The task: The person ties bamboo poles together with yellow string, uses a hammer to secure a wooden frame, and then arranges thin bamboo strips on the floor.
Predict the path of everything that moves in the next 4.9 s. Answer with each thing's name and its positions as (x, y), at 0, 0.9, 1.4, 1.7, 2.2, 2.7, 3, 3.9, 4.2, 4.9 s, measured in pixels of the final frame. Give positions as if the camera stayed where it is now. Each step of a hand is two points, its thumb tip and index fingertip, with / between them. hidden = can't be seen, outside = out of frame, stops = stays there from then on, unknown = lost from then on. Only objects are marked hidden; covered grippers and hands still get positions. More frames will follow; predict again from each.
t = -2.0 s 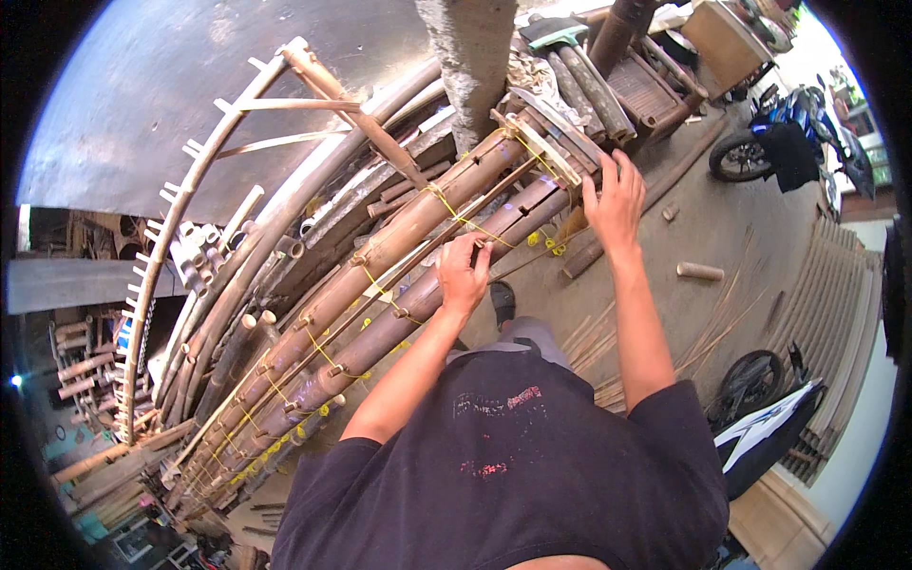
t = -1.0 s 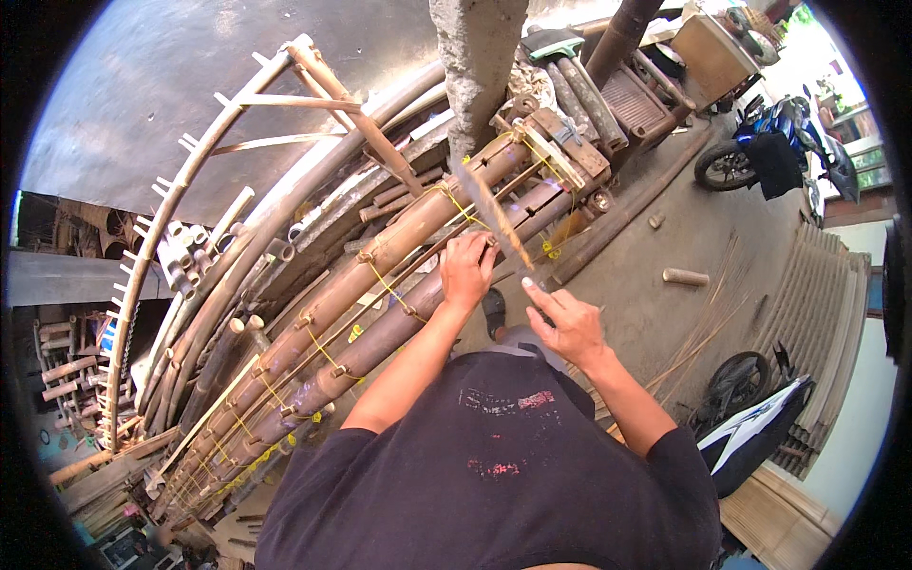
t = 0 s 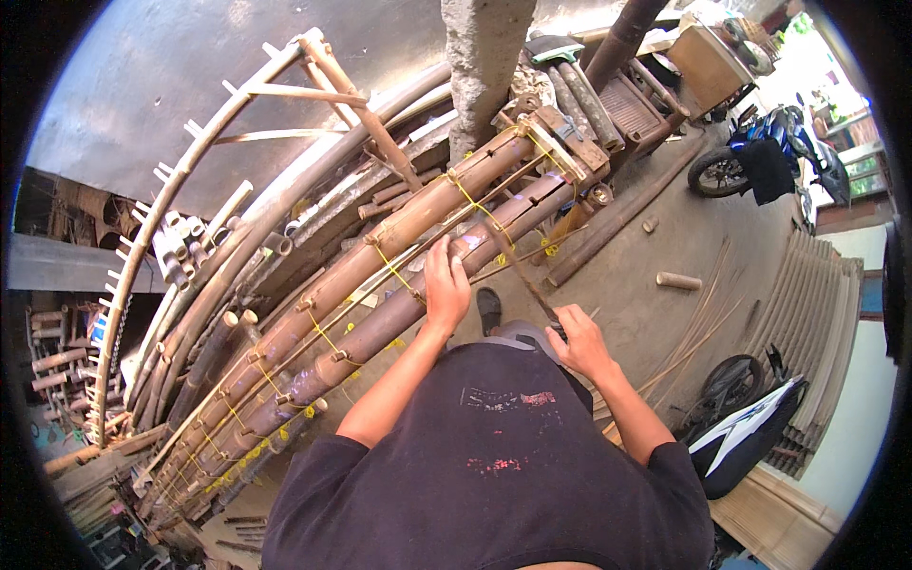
machete with dark handle: (520, 271) (547, 279) (510, 270) (528, 279) (535, 272) (574, 140) (555, 131) (555, 142) stops
left hand: (454, 258)/(445, 237) (452, 257)/(447, 232) (452, 258)/(444, 231) (454, 261)/(446, 233) (464, 259)/(452, 232) (505, 234)/(498, 224) (501, 238)/(487, 221) (399, 276)/(395, 272) stops
right hand: (549, 328)/(556, 300) (569, 320)/(576, 310) (552, 322)/(560, 314) (558, 318)/(566, 310) (560, 319)/(567, 309) (603, 186)/(614, 172) (584, 166)/(598, 154) (447, 271)/(451, 256) (428, 288)/(434, 284) (386, 253)/(394, 269)

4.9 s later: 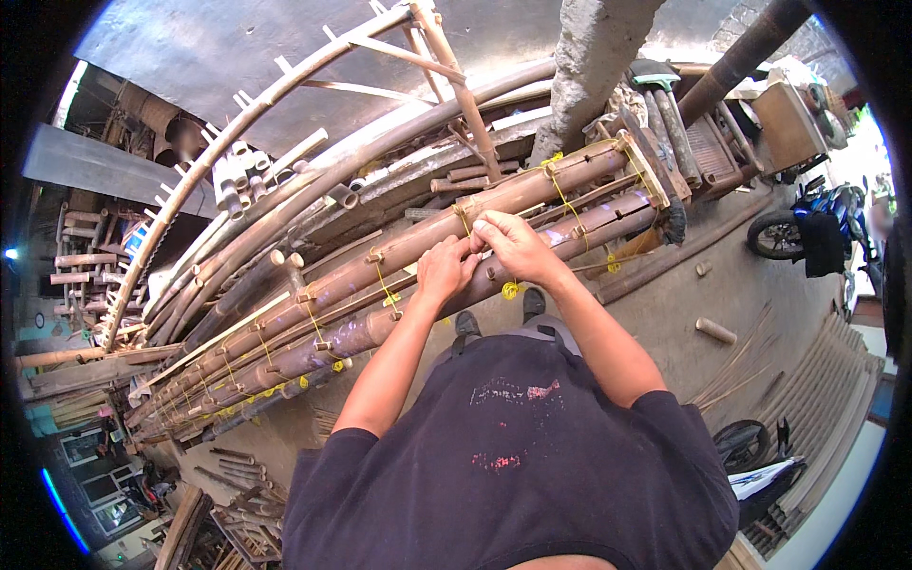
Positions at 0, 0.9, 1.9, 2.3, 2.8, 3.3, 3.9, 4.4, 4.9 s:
left hand: (478, 257)/(467, 249) (472, 256)/(468, 248) (400, 288)/(397, 281) (399, 291)/(392, 287) (399, 286)/(403, 272) (373, 287)/(375, 271) (327, 318)/(330, 308) (335, 319)/(334, 306) (335, 318)/(333, 307)
right hand: (476, 225)/(479, 244) (481, 317)/(491, 317) (373, 265)/(376, 280) (370, 277)/(374, 288) (383, 331)/(393, 337) (401, 348)/(416, 347) (329, 350)/(331, 341) (300, 305)/(302, 310) (302, 345)/(312, 352)

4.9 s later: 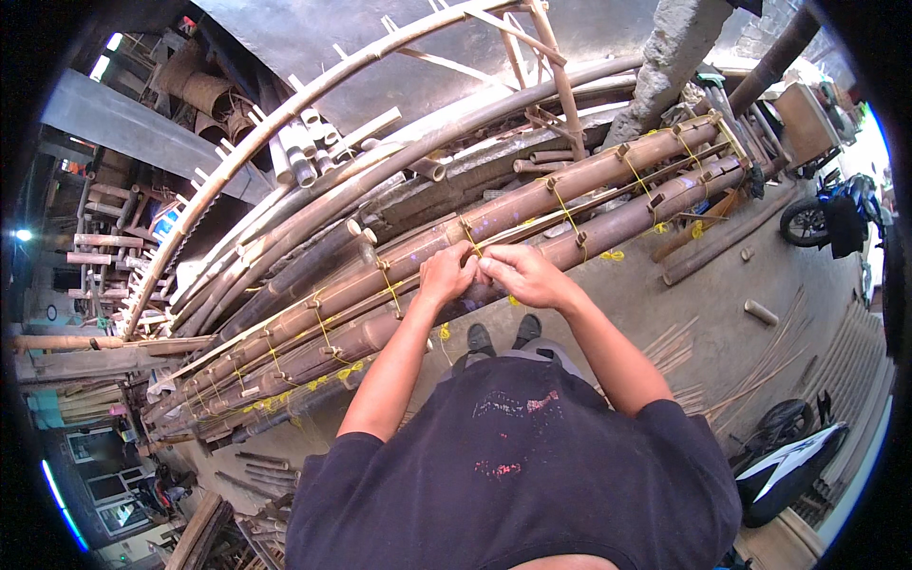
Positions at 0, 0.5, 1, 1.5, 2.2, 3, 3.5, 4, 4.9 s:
left hand: (480, 259)/(473, 250) (477, 259)/(471, 251) (386, 291)/(386, 281) (408, 293)/(404, 282) (409, 296)/(402, 284) (407, 292)/(410, 280) (317, 299)/(323, 291) (347, 320)/(346, 316) (363, 358)/(365, 347)
right hand: (482, 264)/(485, 278) (485, 324)/(495, 326) (423, 320)/(434, 309) (387, 281)/(384, 279) (386, 272)/(386, 276) (402, 344)/(414, 341) (362, 354)/(367, 332) (317, 336)/(325, 340) (411, 386)/(416, 380)

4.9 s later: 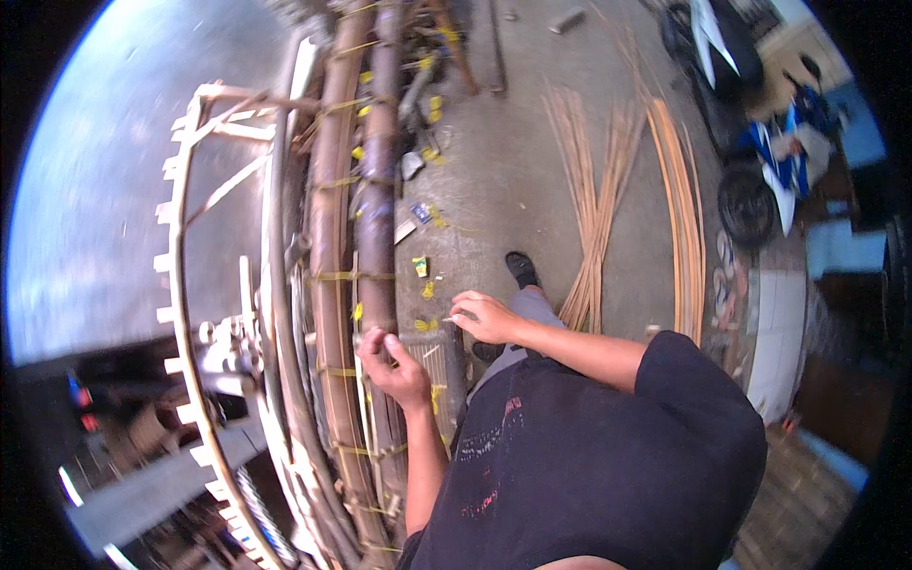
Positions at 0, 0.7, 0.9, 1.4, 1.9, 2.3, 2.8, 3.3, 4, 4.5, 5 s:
long flat bamboo strip: hidden hidden (591, 299) (588, 301) (588, 301) (618, 259) (608, 24) (367, 265) (357, 224) (359, 136) (370, 107)
left hand: (389, 339)/(380, 331) (470, 333)/(461, 332) (454, 334)/(444, 334) (464, 333)/(453, 330) (442, 369)/(433, 365) (461, 343)/(451, 338) (505, 232)/(489, 212) (382, 461)/(385, 455) (304, 383)/(299, 388) (381, 44)/(367, 47) (385, 46)/(373, 49)
right hand: (456, 322)/(455, 317) (582, 294)/(590, 295) (580, 302)/(591, 302) (581, 308)/(584, 309) (580, 302)/(588, 304) (615, 267)/(622, 269) (596, 50)/(593, 51) (363, 288)/(356, 287) (462, 237)/(461, 244) (509, 67)/(506, 75) (481, 49)/(479, 56)

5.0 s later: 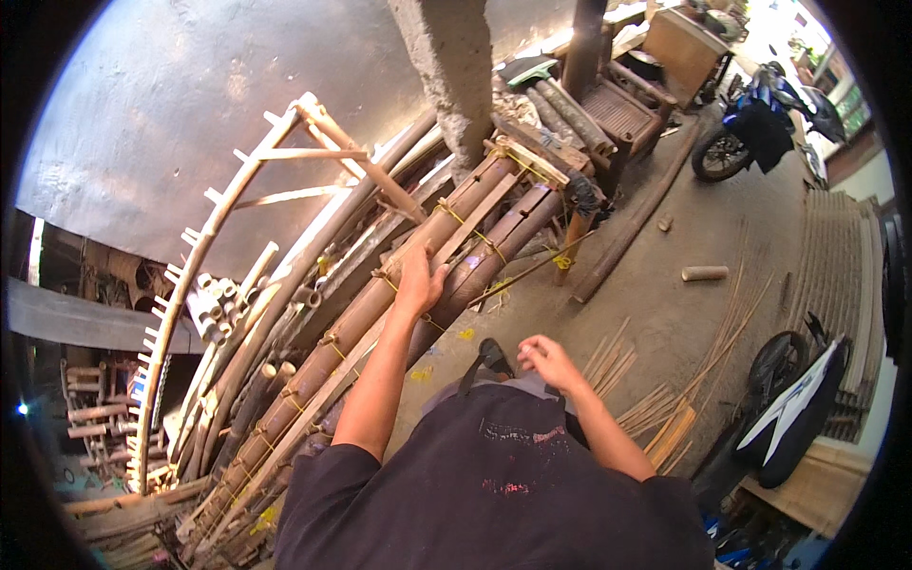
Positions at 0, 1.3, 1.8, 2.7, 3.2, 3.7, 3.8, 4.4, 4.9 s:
long flat bamboo strip: (363, 349) (373, 325) (377, 322) (415, 286) (396, 290) (397, 289) (395, 289) (343, 356) (295, 425)
left hand: (442, 265)/(431, 254) (448, 251)/(442, 247) (451, 247)/(446, 243) (451, 237)/(442, 231) (441, 233)/(432, 230) (442, 232)/(435, 234) (444, 233)/(437, 235) (465, 231)/(448, 212) (395, 389)/(386, 378)
right hand: (524, 347)/(519, 347) (497, 294)/(494, 300) (501, 291)/(499, 296) (475, 310)/(470, 312) (484, 307)/(476, 310) (492, 322)/(485, 324) (496, 327)/(490, 329) (539, 344)/(536, 346) (391, 311)/(388, 305)

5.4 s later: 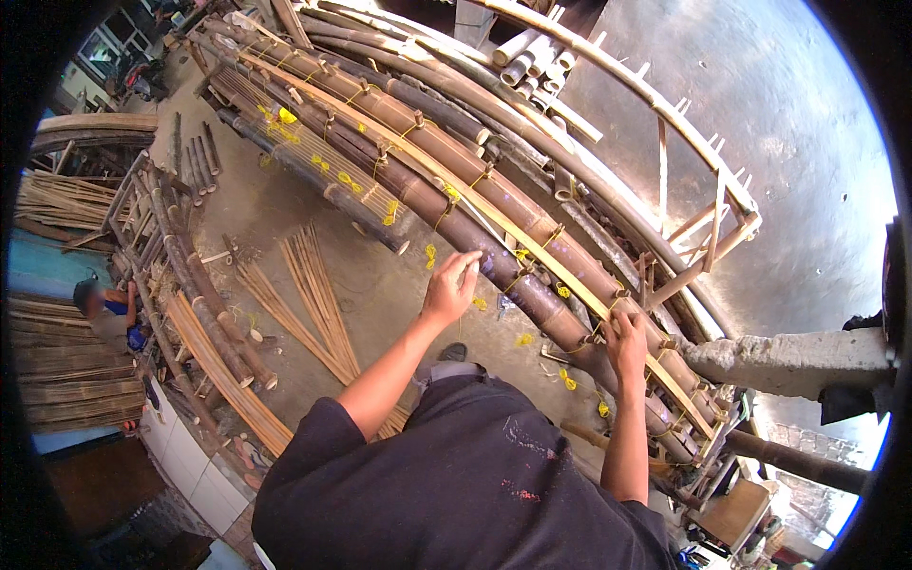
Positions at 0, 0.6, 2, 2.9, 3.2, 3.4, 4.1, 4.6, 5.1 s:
long flat bamboo strip: (463, 192) (473, 188) (475, 185) (479, 178) (473, 169) (474, 172) (473, 170) (471, 174) (487, 180)
left hand: (477, 266)/(481, 253) (533, 249)/(541, 224) (547, 245)/(554, 232) (547, 254)/(549, 238) (549, 254)/(553, 237) (548, 253)/(557, 233) (551, 253)/(561, 228) (538, 240)/(531, 222) (553, 257)/(550, 243)
right hand: (608, 324)/(616, 316) (622, 323)/(628, 324) (621, 320)/(627, 320) (616, 323)/(623, 319) (615, 323)/(624, 317) (616, 322)/(626, 312) (617, 323)/(625, 313) (643, 306)/(646, 306) (646, 311)/(649, 312)

